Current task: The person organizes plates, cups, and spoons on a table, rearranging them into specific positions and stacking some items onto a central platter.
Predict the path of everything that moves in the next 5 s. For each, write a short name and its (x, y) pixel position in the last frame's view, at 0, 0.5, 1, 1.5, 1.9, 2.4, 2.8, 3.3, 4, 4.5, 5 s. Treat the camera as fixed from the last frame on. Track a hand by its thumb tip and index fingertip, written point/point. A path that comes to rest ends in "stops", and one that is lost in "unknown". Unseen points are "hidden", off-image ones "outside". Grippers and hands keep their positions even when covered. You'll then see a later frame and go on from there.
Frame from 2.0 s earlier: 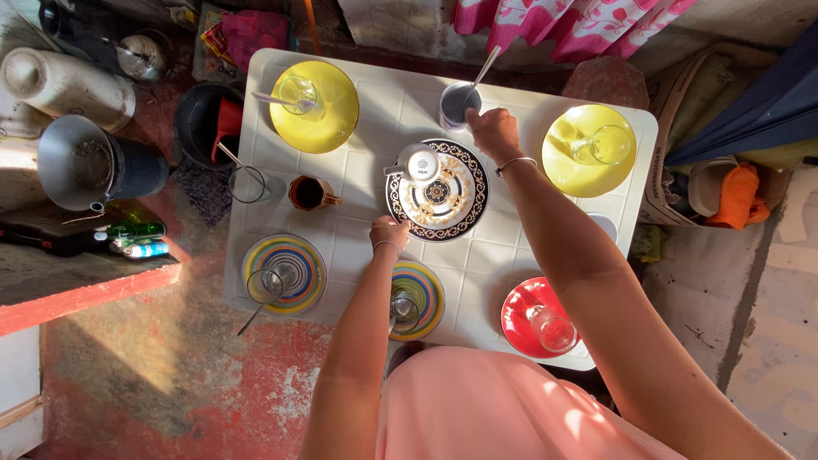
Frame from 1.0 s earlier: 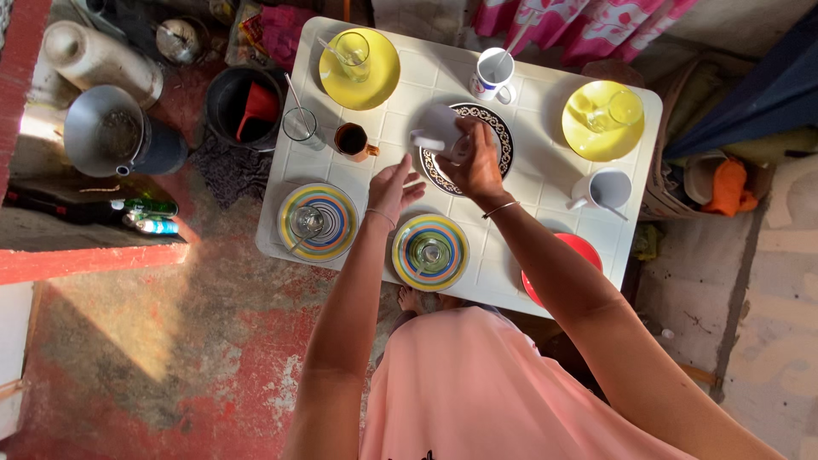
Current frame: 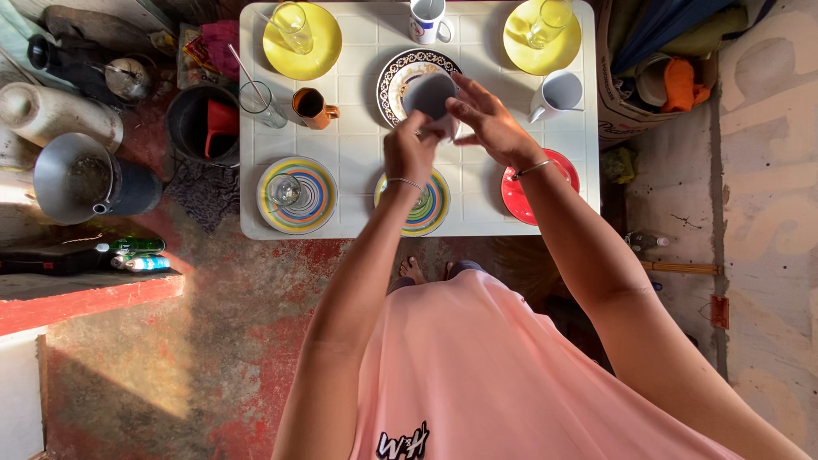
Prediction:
plain white mug: (432, 102) (473, 171) (466, 192) (464, 180) stops
metal spoon: (276, 26) (276, 26) (276, 26) (276, 26) (276, 26) (276, 26) (249, 8) (260, 10) (346, 56) (481, 148) (476, 185)
left hand: (435, 132)/(430, 123) (472, 201)/(472, 177) (439, 203)/(431, 184) (417, 193)/(406, 178) (358, 177)/(347, 163) (279, 85)/(253, 59) (276, 32)/outside (274, 16)/(257, 8) (338, 58)/(333, 31) (383, 132)/(386, 122) (394, 158)/(393, 146)
right hand: (454, 109)/(454, 81) (493, 173)/(481, 150) (483, 190)/(469, 173) (443, 170)/(443, 154) (385, 157)/(381, 145) (304, 103)/(304, 81) (319, 97)/(323, 79) (334, 106)/(339, 92) (366, 60)/(339, 63) (473, 157)/(466, 167) (479, 193)/(480, 193)

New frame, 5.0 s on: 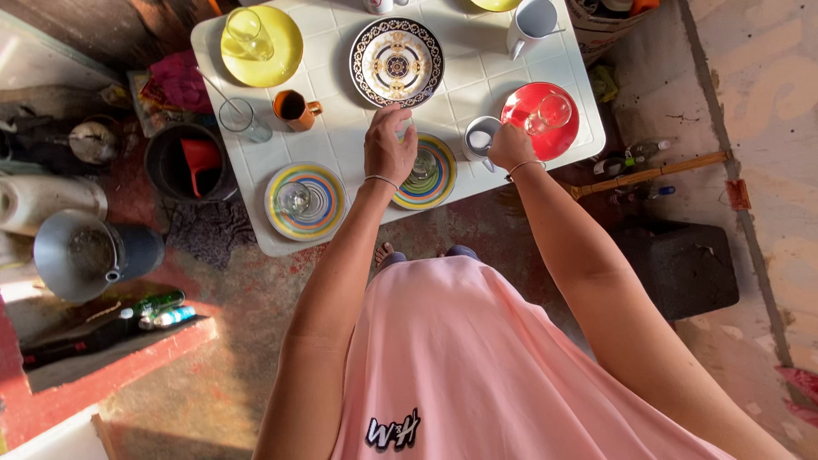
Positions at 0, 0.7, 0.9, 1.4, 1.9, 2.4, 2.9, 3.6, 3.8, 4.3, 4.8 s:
metal spoon, gathered into a bunch of spoons: (286, 211) (286, 211) (283, 215) (276, 225) (286, 222) (263, 203) (343, 164) (388, 134) (402, 111) (395, 93) (432, 52)
metal spoon: hidden (405, 177) (405, 177) (405, 177) (405, 177) (405, 177) (405, 170) (399, 145) (405, 103) hidden hidden
left hand: (411, 126)/(408, 114) (369, 180)/(362, 169) (318, 181)/(306, 170) (264, 204)/(276, 226) (285, 216)/(283, 218) (270, 235)/(276, 232) (346, 204)/(351, 188) (392, 139)/(402, 155) (404, 136)/(413, 145) (408, 121)/(417, 119) (442, 75)/(450, 68)
right hand: (495, 147)/(496, 147) (487, 151)/(493, 147) (454, 152)/(464, 144) (296, 219)/(298, 204) (295, 234)/(301, 222) (384, 208)/(383, 171) (394, 192)/(394, 186) (404, 216)/(382, 195) (421, 207)/(404, 185) (513, 134)/(500, 114) (558, 59)/(553, 39)

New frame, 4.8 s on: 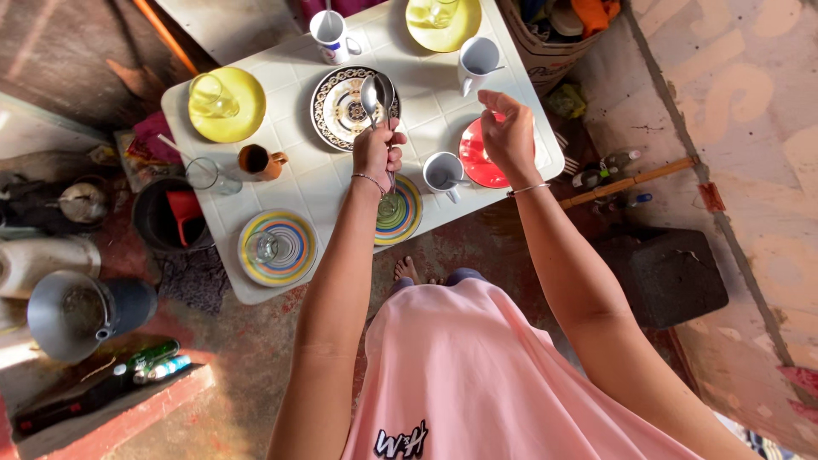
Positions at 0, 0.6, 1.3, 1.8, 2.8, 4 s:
metal spoon, gathered into a bunch of spoons: (377, 110) (384, 79) (402, 73) (333, 84) (251, 111) (287, 91)
metal spoon: (489, 72) (485, 67) (473, 5) (357, 95) hidden hidden
metal spoon: (329, 15) (329, 15) (329, 15) (329, 15) (315, 12) (320, 50)
left hand: (388, 131)/(394, 123) (398, 88)/(398, 95) (417, 72)/(416, 84) (346, 66)/(363, 87) (253, 113)/(272, 119) (304, 80)/(311, 92)
right hand: (489, 112)/(482, 94) (485, 64)/(497, 63) (503, 1)/(494, 3) (386, 90)/(377, 83) (300, 20)/(296, 6) (364, 51)/(371, 45)

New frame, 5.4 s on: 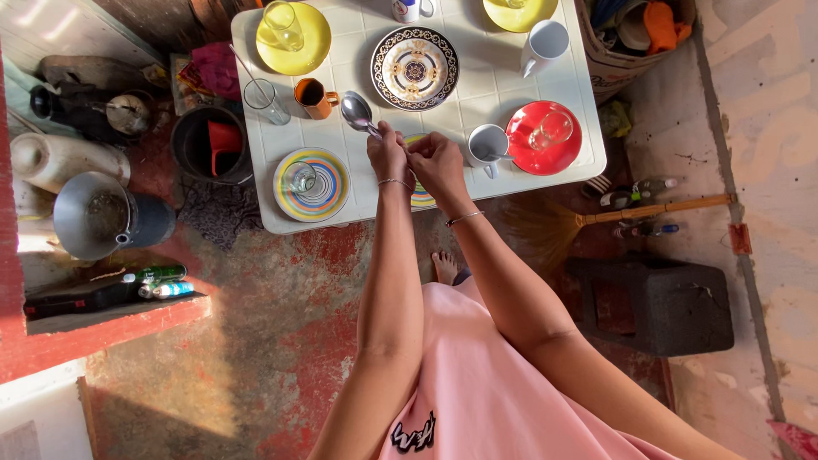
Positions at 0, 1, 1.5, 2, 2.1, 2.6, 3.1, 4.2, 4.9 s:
metal spoon: (501, 156) (497, 150) (502, 128) (439, 70) (432, 70) (393, 60) (384, 76) (376, 74) (376, 74)
metal spoon, gathered into a bunch of spoons: (366, 121) (412, 132) (384, 142) (335, 128) (328, 124) (317, 101) (312, 64) (336, 58) (326, 62)
left hand: (381, 123)/(390, 131) (418, 142)/(418, 148) (393, 154)/(395, 163) (344, 144)/(345, 144) (338, 139)/(339, 142) (325, 115)/(328, 119) (319, 76)/(323, 81) (344, 70)/(346, 74) (338, 69)/(340, 71)
right hand: (413, 156)/(413, 153) (496, 144)/(502, 153) (529, 112)/(526, 112) (456, 103)/(450, 102) (441, 109)/(437, 109) (400, 88)/(399, 87) (392, 96)/(393, 96) (368, 71)/(370, 78) (408, 72)/(406, 73)

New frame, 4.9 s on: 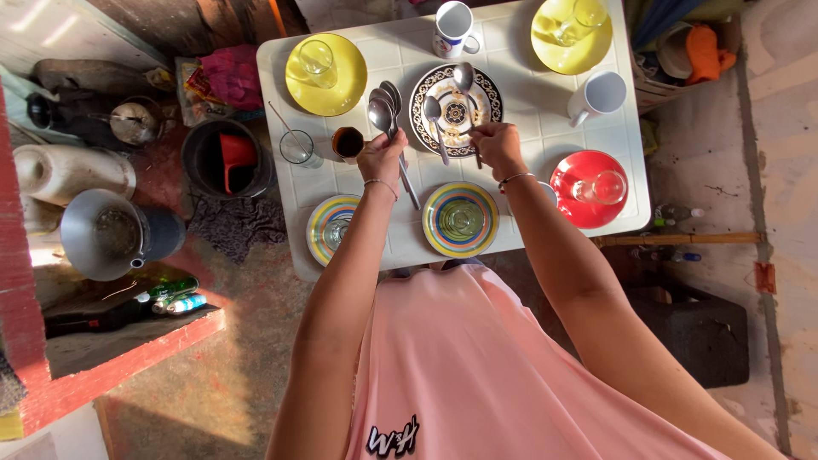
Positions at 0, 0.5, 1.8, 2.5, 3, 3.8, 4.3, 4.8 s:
metal spoon, gathered into a bunch of spoons: (387, 124) (364, 129) (399, 124) (402, 139) (385, 139) (381, 143) (429, 133) (375, 138)
left hand: (401, 132)/(401, 132) (377, 138)/(377, 137) (409, 135)/(412, 135) (413, 142)/(416, 144) (396, 144)/(397, 142) (392, 149)/(394, 145) (437, 139)/(441, 133) (388, 141)/(389, 137)
right hand: (472, 131)/(469, 130) (442, 145)/(442, 146) (410, 154)/(408, 159) (490, 133)/(489, 134) (437, 141)/(439, 142) (432, 142)/(431, 143) (433, 162)/(427, 161) (439, 136)/(446, 135)

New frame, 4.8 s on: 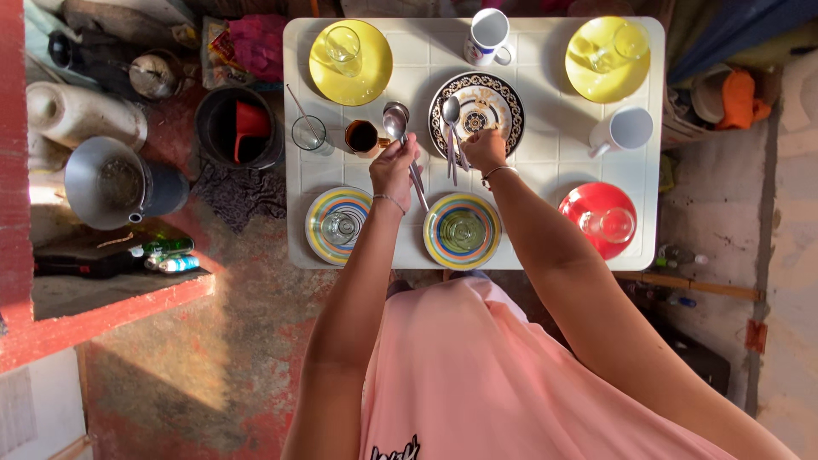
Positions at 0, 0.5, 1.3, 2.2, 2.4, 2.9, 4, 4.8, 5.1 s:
metal spoon, gathered into a bunch of spoons: (400, 137) (382, 148) (393, 144) (414, 114) (374, 105) (320, 99) (328, 136) (319, 136) (319, 136)
left hand: (413, 143)/(414, 138) (393, 151)/(395, 144) (405, 147)/(407, 145) (410, 130)/(419, 120) (359, 119)/(366, 109) (301, 152)/(264, 122) (310, 149)/(277, 116) (315, 187)/(277, 161) (319, 228)/(313, 196)
right hand: (463, 143)/(469, 144) (433, 133)/(455, 137) (445, 134)/(447, 141) (403, 145)/(401, 140) (352, 134)/(349, 135) (287, 114)/(285, 108) (326, 149)/(327, 118) (328, 254)/(309, 206) (332, 256)/(323, 214)

